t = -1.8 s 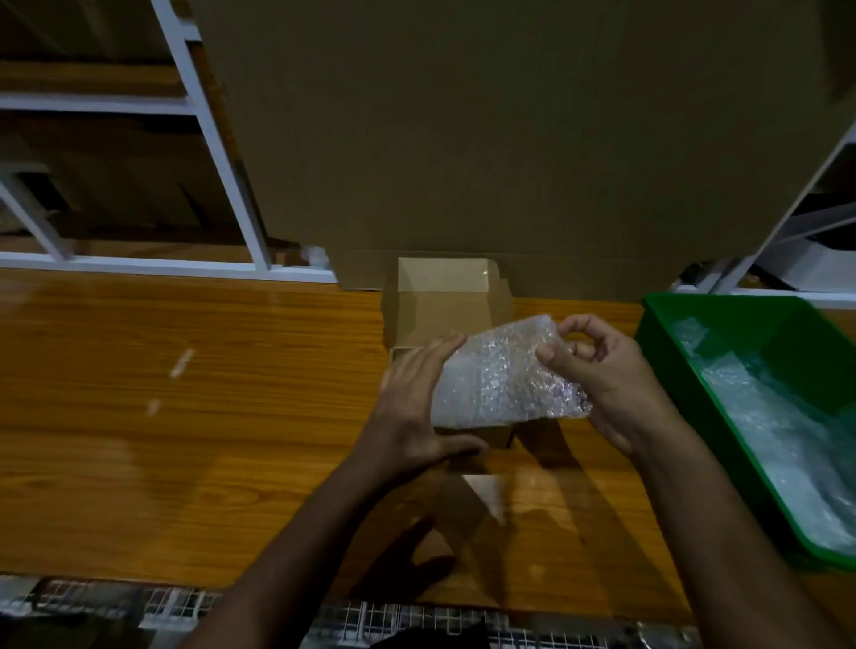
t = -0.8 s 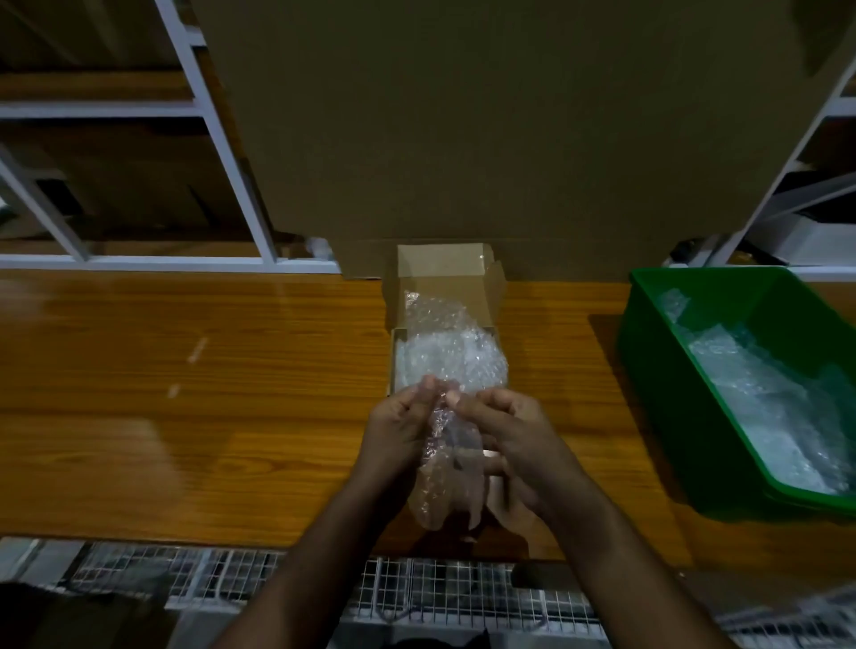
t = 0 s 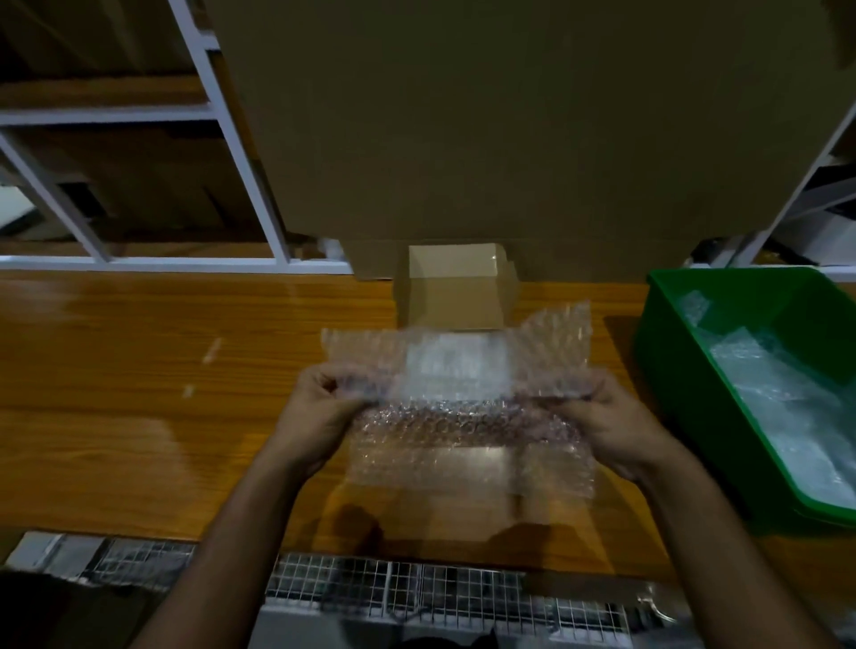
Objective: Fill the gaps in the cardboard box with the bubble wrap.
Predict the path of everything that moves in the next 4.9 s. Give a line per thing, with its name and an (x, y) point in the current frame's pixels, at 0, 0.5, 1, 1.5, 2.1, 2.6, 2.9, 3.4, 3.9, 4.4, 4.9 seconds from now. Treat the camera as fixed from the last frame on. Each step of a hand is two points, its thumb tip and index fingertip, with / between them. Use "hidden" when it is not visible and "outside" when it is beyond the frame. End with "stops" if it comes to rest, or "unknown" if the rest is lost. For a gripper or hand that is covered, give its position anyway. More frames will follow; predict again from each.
small brown cardboard box: (456, 335) (456, 335) (456, 335) (456, 335) (456, 335) (456, 335) (456, 335) (456, 335) (456, 335) (479, 361) (480, 378)
small bubble wrap sheet: (461, 408) (482, 434) (463, 356) (463, 362) (459, 361) (457, 361) (462, 356) (464, 362) (468, 356) (456, 410) (444, 417)
left hand: (399, 399)/(389, 388) (403, 406)/(408, 404) (397, 337)/(380, 324) (435, 365)/(431, 330) (437, 371)/(426, 330) (433, 359)/(412, 320) (452, 381)/(435, 364) (465, 403)/(425, 385) (466, 406)/(423, 386) (393, 397)/(391, 393) (396, 380)/(387, 378)
right hand: (535, 404)/(516, 394) (549, 393)/(533, 388) (524, 343)/(529, 310) (490, 362)/(491, 332) (460, 375)/(483, 336) (461, 370)/(477, 333) (448, 358)/(422, 334) (440, 371)/(404, 350) (435, 382)/(406, 360) (429, 395)/(411, 367) (421, 393)/(419, 366)

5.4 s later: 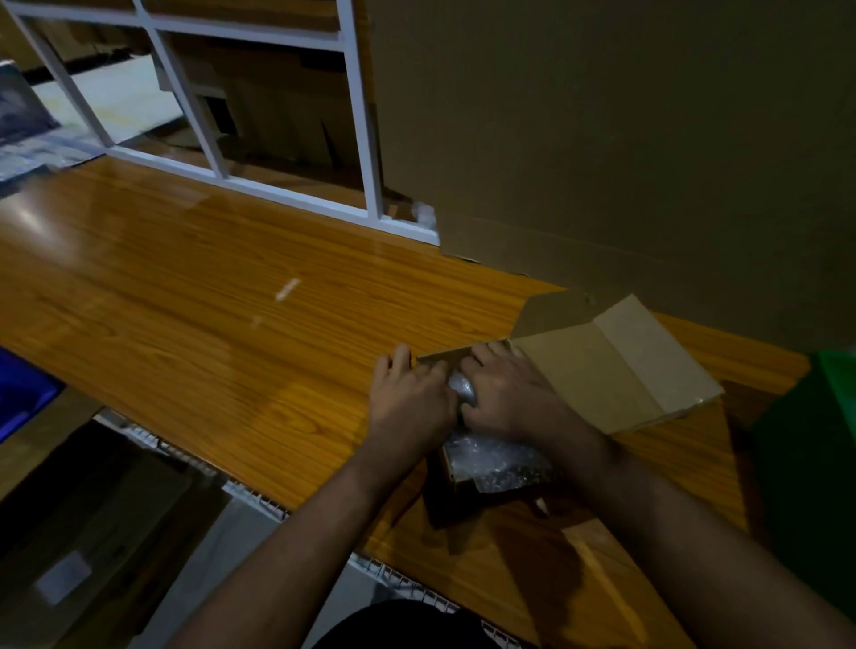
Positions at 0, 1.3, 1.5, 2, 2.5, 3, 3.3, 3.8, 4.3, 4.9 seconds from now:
small brown cardboard box: (542, 401) (516, 381) (514, 383) (502, 392) (504, 407) (503, 406) (503, 404) (499, 408) (493, 408) (492, 408)
small bubble wrap sheet: (487, 439) (488, 422) (487, 418) (517, 435) (541, 450) (536, 450) (535, 451) (529, 458) (524, 461) (520, 463)
left hand: (446, 395)/(433, 393) (457, 400)/(421, 404) (447, 379)/(421, 373) (480, 450)/(468, 398) (521, 427)/(537, 405) (537, 436)/(573, 405) (542, 449)/(577, 403) (536, 457)/(555, 420) (555, 461)/(549, 422) (546, 456)/(548, 413)
right hand: (458, 402)/(472, 379) (474, 409)/(481, 359) (468, 433)/(474, 384) (579, 467)/(578, 430) (578, 476)/(582, 446) (533, 485)/(564, 440) (527, 470)/(581, 441) (530, 456)/(576, 451) (537, 472)/(553, 493) (530, 471)/(566, 472)

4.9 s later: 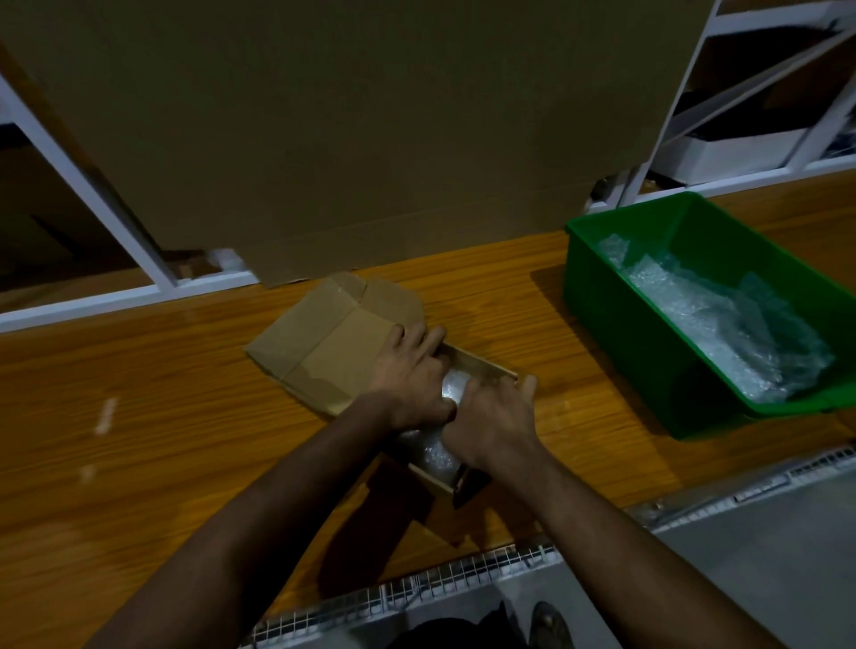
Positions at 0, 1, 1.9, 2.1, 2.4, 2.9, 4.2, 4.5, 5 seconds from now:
small brown cardboard box: (395, 391) (433, 362) (436, 326) stops
small bubble wrap sheet: (441, 418) (442, 363) stops
large bubble wrap sheet: (729, 328) (729, 328) (729, 328) (729, 328) (716, 333) (740, 304) (460, 401) (486, 378) (469, 365)
left hand: (456, 398)/(439, 366) (395, 409)/(395, 390) (430, 431)/(414, 386) (432, 459)/(430, 388) (421, 434)/(424, 381) (445, 394)/(428, 361) (387, 436)/(352, 443) (451, 415)/(412, 328) (421, 356)/(422, 342)
right hand: (452, 417)/(475, 399) (515, 406)/(505, 369) (536, 339)/(523, 310) (717, 245)/(711, 224) (689, 356)/(707, 346) (729, 266)/(738, 249) (527, 371)/(526, 355) (520, 351)/(501, 285) (510, 351)/(490, 322)

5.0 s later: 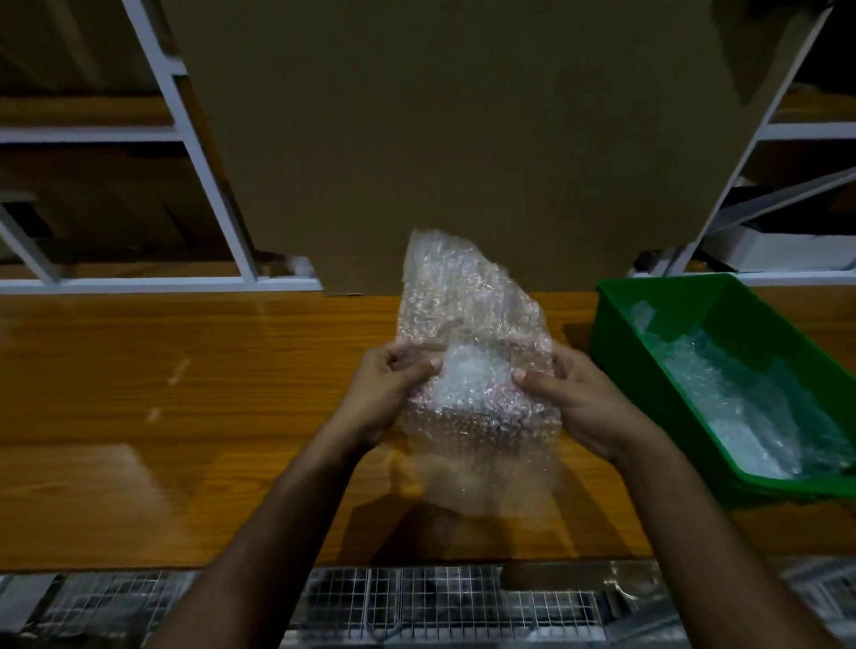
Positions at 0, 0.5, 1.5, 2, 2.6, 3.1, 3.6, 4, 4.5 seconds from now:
large bubble wrap sheet: (475, 377) (463, 352) (416, 387) (451, 443) (453, 450) (410, 462) (382, 461) (397, 470) (449, 390)
left hand: (438, 365)/(442, 354) (426, 355)/(416, 358) (346, 312)/(393, 332) (404, 432)/(406, 396) (407, 451)/(386, 412) (372, 458)/(362, 425) (337, 448)/(339, 422) (325, 454)/(335, 450) (395, 373)/(385, 361)
right hand: (513, 373)/(501, 346) (523, 352)/(508, 346) (460, 366)/(462, 352) (502, 392)/(487, 401) (486, 438)/(495, 430) (462, 446)/(471, 430) (438, 464)/(431, 448) (466, 458)/(450, 450) (511, 392)/(512, 378)

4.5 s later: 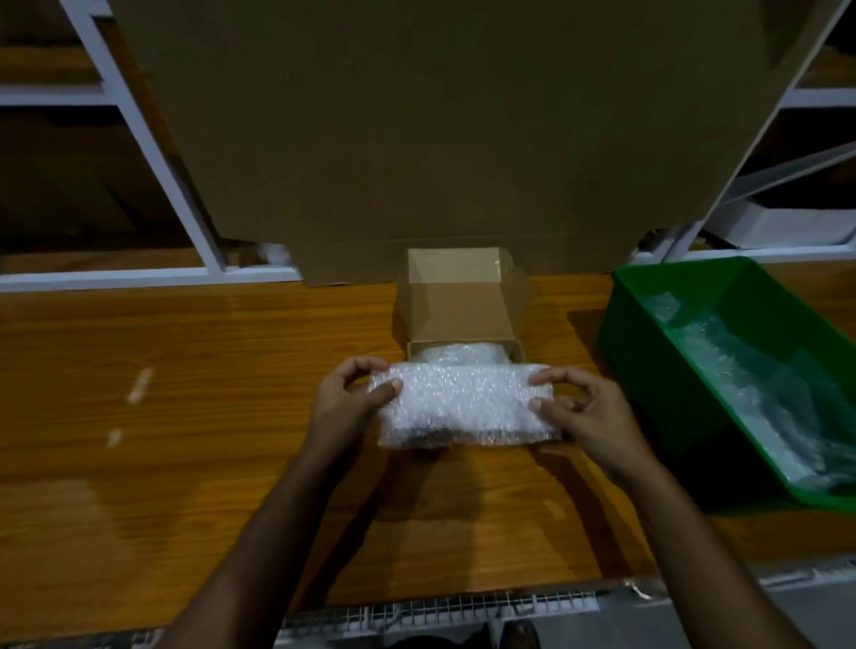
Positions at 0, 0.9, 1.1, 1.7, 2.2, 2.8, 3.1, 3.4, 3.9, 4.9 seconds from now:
small brown cardboard box: (461, 343) (461, 343) (461, 343) (476, 360) (478, 361) (477, 360) (479, 360) (479, 360) (484, 357) (467, 357)
large bubble wrap sheet: (464, 404) (474, 375) (471, 375) (464, 389) (464, 387) (473, 384) (477, 382) (487, 393) (481, 391) (467, 388)
left hand: (399, 386)/(388, 372) (432, 398)/(428, 385) (422, 397)/(418, 387) (398, 389)/(414, 374) (428, 401)/(435, 377) (472, 387)/(427, 357) (482, 383)/(428, 360) (468, 363)/(431, 361) (432, 385)/(428, 368) (451, 401)/(437, 367)
right hand: (532, 402)/(533, 387) (516, 381)/(506, 371) (525, 391)/(509, 377) (505, 403)/(508, 399) (501, 404)/(498, 384) (492, 406)/(496, 393) (498, 399)/(498, 399) (504, 401)/(514, 407) (504, 385)/(505, 391) (472, 419)/(486, 369)

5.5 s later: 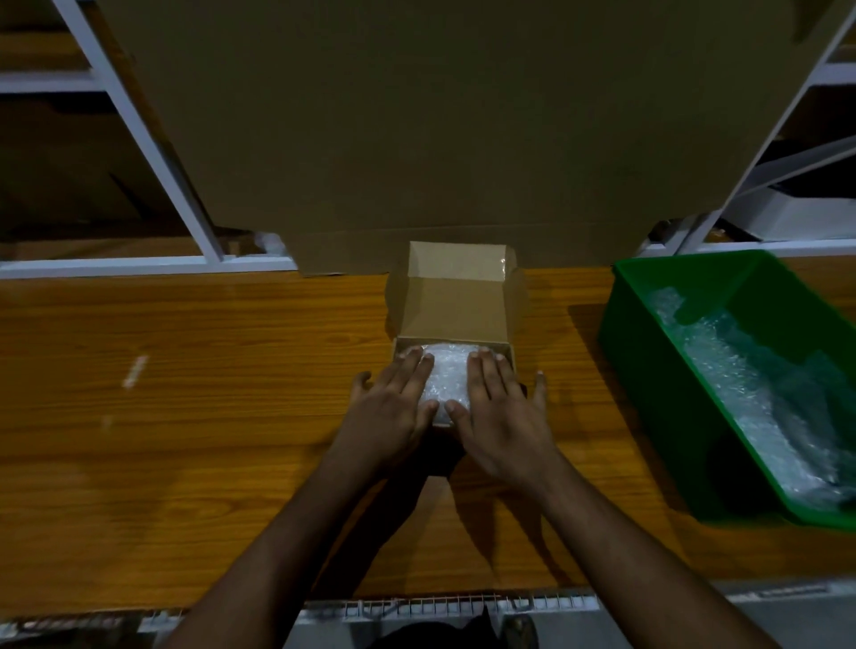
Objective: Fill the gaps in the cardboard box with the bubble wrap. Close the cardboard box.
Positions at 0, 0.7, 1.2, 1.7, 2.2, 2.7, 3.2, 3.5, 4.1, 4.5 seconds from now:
small brown cardboard box: (455, 348) (452, 354) (454, 362) (453, 394) (452, 412) (449, 416) (445, 427) (438, 444) (435, 422) (443, 400)
left hand: (436, 400)/(428, 355) (381, 287)/(409, 298) (372, 301)/(405, 309) (374, 359)/(390, 326) (387, 387)/(393, 358) (378, 418)/(395, 391) (391, 434)/(398, 399) (349, 414)/(378, 392) (357, 399)/(367, 356) (386, 398)/(377, 340)
right hand: (449, 396)/(474, 351) (532, 291)/(515, 299) (516, 327)/(519, 313) (507, 405)/(510, 334) (505, 462)/(521, 366) (499, 485)/(514, 389) (483, 507)/(513, 392) (491, 506)/(499, 392) (496, 442)/(491, 385) (511, 399)/(510, 344)

